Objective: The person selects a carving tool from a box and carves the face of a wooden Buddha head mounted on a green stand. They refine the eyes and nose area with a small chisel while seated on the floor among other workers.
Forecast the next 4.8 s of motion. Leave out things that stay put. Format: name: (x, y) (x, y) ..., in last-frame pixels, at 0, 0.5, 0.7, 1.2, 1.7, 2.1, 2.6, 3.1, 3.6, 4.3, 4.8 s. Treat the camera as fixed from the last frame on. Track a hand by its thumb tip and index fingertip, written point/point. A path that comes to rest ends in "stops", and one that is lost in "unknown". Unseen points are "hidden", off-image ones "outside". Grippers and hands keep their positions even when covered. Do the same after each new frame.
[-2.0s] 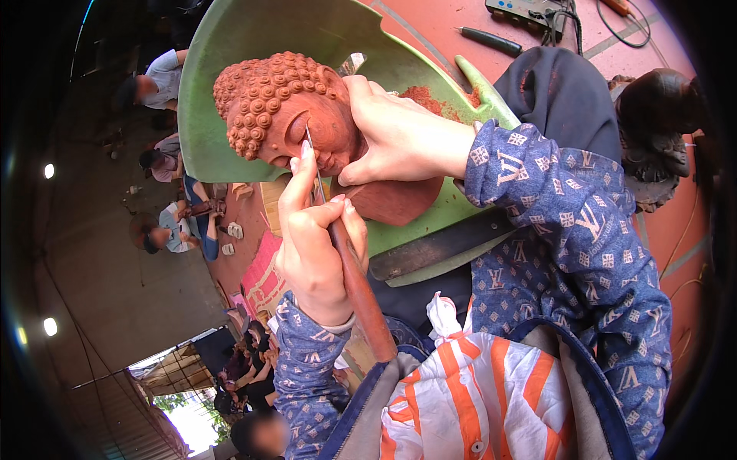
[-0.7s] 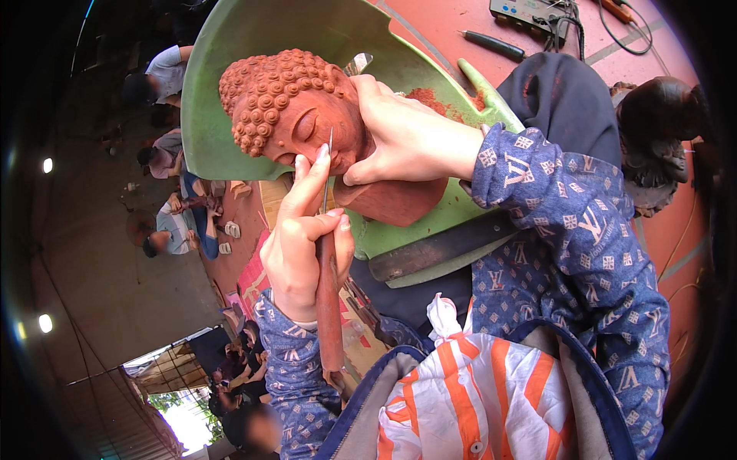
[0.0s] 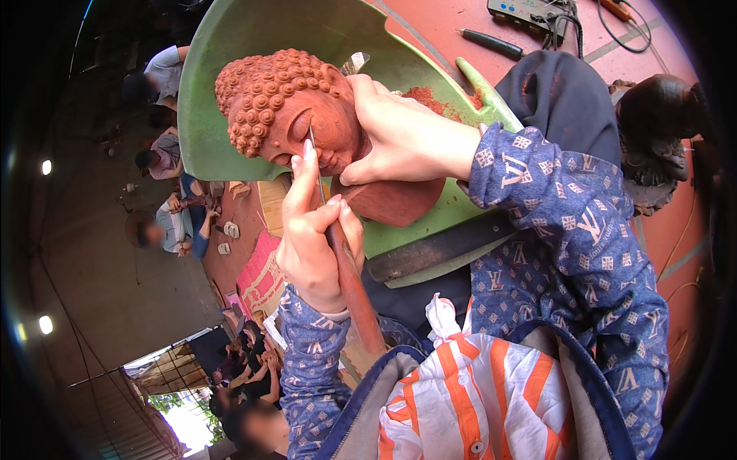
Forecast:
wood-handled carving chisel: (341, 247) (342, 247) (340, 243) (358, 237) (320, 250) (322, 250) (314, 282) (320, 286) (341, 251) (351, 234) (358, 233)
left hand: (337, 201)/(328, 202) (335, 202)/(328, 203) (336, 198)/(327, 200) (348, 191)/(339, 205) (325, 203)/(313, 218) (342, 215)/(324, 222) (334, 260)/(318, 262) (338, 263)/(323, 265) (357, 214)/(338, 221) (353, 189)/(340, 193) (352, 187)/(340, 196)
right hand: (353, 171)/(361, 95) (352, 171)/(361, 93) (352, 170)/(361, 92) (353, 170)/(362, 90) (353, 167)/(367, 87) (352, 174)/(363, 79) (379, 171)/(342, 97) (397, 165)/(386, 142) (387, 202)/(381, 97) stops

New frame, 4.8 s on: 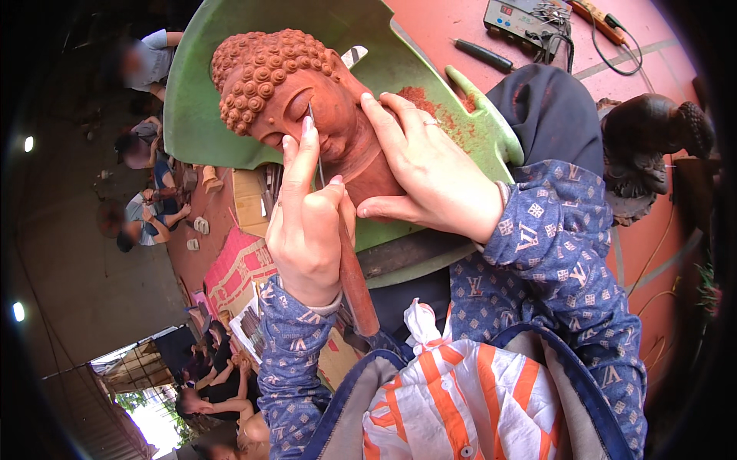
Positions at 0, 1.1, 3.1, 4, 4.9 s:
wood-handled carving chisel: (342, 228) (325, 245) (391, 245) (426, 124) (356, 35)
reddish wooden Buddha head: (312, 114) (312, 114) (301, 120) (301, 120) (309, 129)
left hand: (338, 179)/(326, 187) (330, 201)/(318, 208) (404, 292)/(386, 267) (375, 218)/(369, 207) (397, 153)/(256, 129)
right hand: (369, 203)/(375, 94) (370, 205)/(374, 96) (367, 297)/(373, 264) (378, 178)/(385, 178) (343, 42)/(356, 45)

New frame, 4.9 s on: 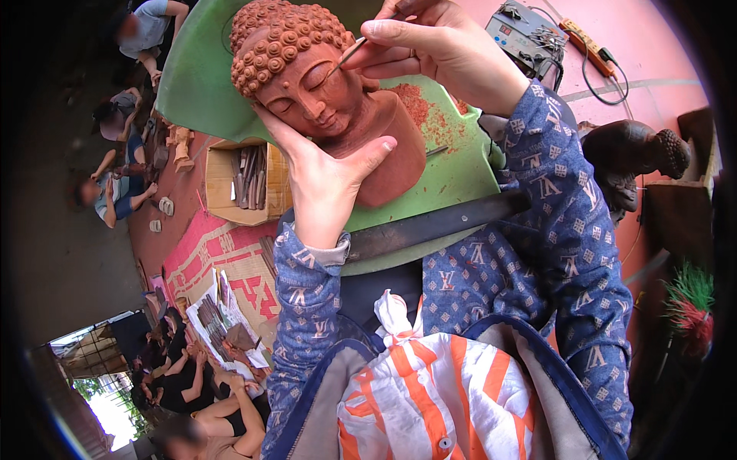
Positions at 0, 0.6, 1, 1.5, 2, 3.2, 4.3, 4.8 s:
wood-handled carving chisel: (385, 20) (360, 40) (361, 39) (362, 38) (362, 39) (388, 28) (506, 102) (429, 187)
reddish wooden Buddha head: (322, 95) (325, 97) (323, 98) (323, 98) (322, 98) (322, 96) (337, 92) (337, 92)
left hand: (394, 138)/(258, 94) (391, 136)/(266, 89) (399, 142)/(256, 95) (397, 142)/(257, 94) (392, 138)/(260, 91) (392, 134)/(264, 88) (327, 180)/(300, 145) (363, 221)/(359, 220)
right hand: (373, 23)/(380, 29) (370, 18)/(377, 25) (375, 16)/(385, 22) (373, 20)/(378, 27) (372, 21)/(381, 29) (379, 28)/(378, 37) (433, 144)/(444, 141) (371, 220)/(379, 211)

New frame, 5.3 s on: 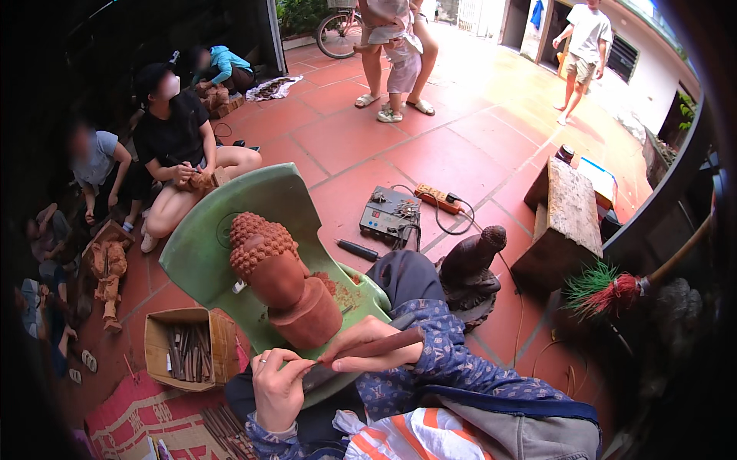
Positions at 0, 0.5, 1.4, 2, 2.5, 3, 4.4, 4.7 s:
wood-handled carving chisel: (352, 352) (357, 355) (361, 326) (347, 291) (332, 288) (331, 283) (328, 289) (329, 296)
left hand: (308, 369)/(310, 363) (321, 375)/(323, 370) (281, 339)/(223, 300) (310, 293)/(231, 268) (298, 282)/(229, 259) (295, 280)/(231, 260) (288, 282)/(236, 262) (289, 283)/(238, 261)
right hand: (337, 368)/(330, 361) (338, 378)/(335, 371) (361, 340)/(332, 323) (339, 300)/(336, 294) (326, 302)/(319, 290) (325, 294)/(318, 284) (316, 302)/(315, 289) (318, 306)/(317, 293)

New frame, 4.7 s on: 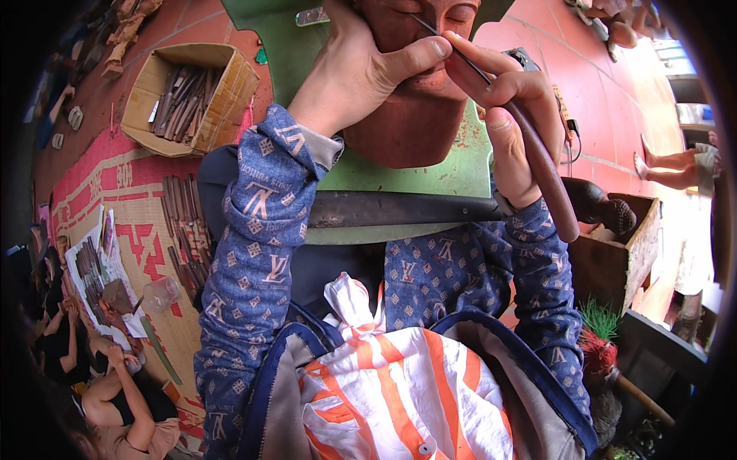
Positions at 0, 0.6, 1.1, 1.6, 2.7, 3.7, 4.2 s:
left hand: (445, 39)/outside (436, 37)/outside (421, 53)/outside (430, 76)/outside (437, 71)/outside (438, 79)/(372, 15) (436, 73)/outside
right hand: (486, 107)/(486, 88) (474, 102)/(479, 82) (492, 113)/(479, 93) (481, 129)/(486, 102) (454, 112)/(468, 94) (475, 105)/(482, 89) (464, 106)/(475, 92)

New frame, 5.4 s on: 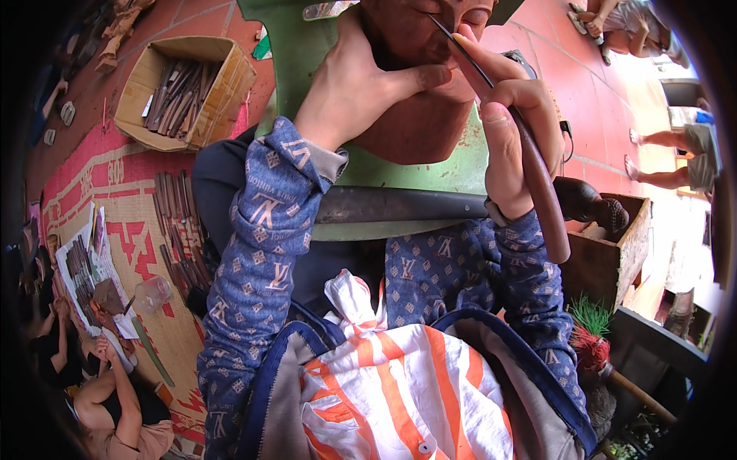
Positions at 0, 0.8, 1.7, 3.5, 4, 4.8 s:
wood-handled carving chisel: (516, 120) (505, 125) (507, 126) (531, 115) (523, 113) (532, 118)
left hand: (450, 71)/outside (448, 72)/outside (436, 74)/(378, 14) (451, 78)/(382, 17) (449, 79)/(382, 16) (449, 78)/(374, 16)
right hand: (480, 104)/(484, 97) (458, 98)/(473, 89) (462, 125)/(478, 111) (485, 97)/(491, 86) (473, 94)/(484, 81) (473, 98)/(484, 84)

